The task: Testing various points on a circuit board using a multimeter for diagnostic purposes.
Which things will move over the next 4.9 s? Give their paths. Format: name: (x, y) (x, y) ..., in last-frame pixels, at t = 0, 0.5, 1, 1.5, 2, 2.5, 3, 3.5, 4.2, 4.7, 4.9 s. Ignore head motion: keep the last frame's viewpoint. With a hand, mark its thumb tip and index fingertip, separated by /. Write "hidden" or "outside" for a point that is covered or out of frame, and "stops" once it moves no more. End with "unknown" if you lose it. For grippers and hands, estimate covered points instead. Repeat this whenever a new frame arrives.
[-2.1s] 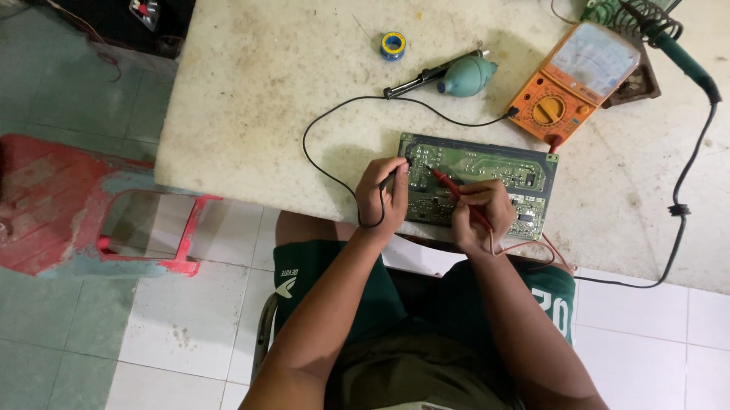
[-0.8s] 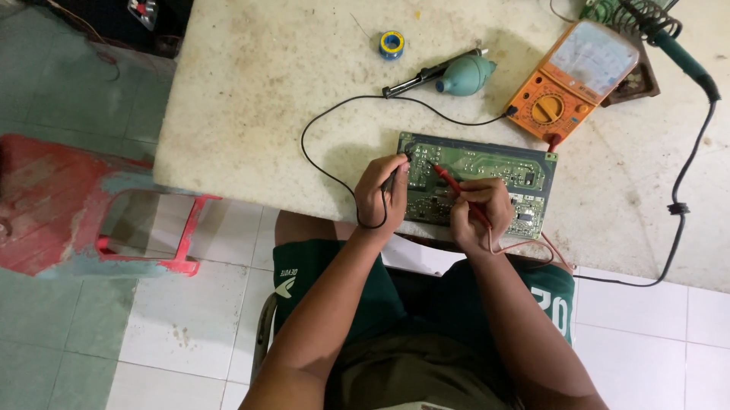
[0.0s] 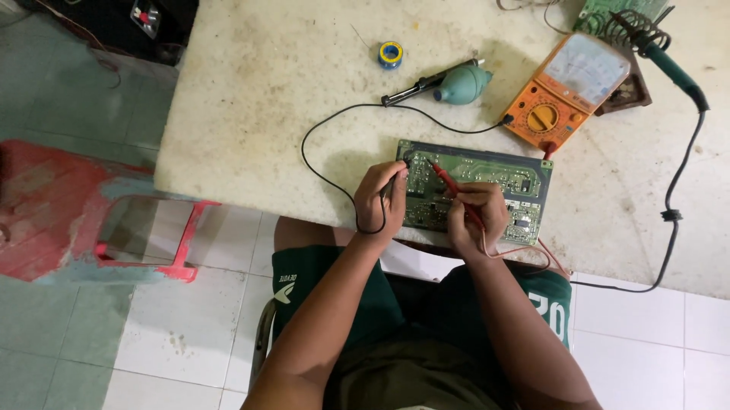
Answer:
red multimeter probe: (456, 192) (456, 194) (456, 194) (469, 201) stops
left hand: (403, 170)/(407, 167) (403, 171)/(407, 166) (414, 174)/(418, 168) (414, 173)/(418, 167) (414, 173)/(418, 167) (416, 177)/(420, 171) (406, 174)/(411, 168) (399, 171)/(401, 165) stops
right hand: (462, 195)/(460, 198) (460, 195)/(460, 199) (460, 195)/(458, 199) (477, 202)/(476, 208) (475, 199)/(471, 205) stops

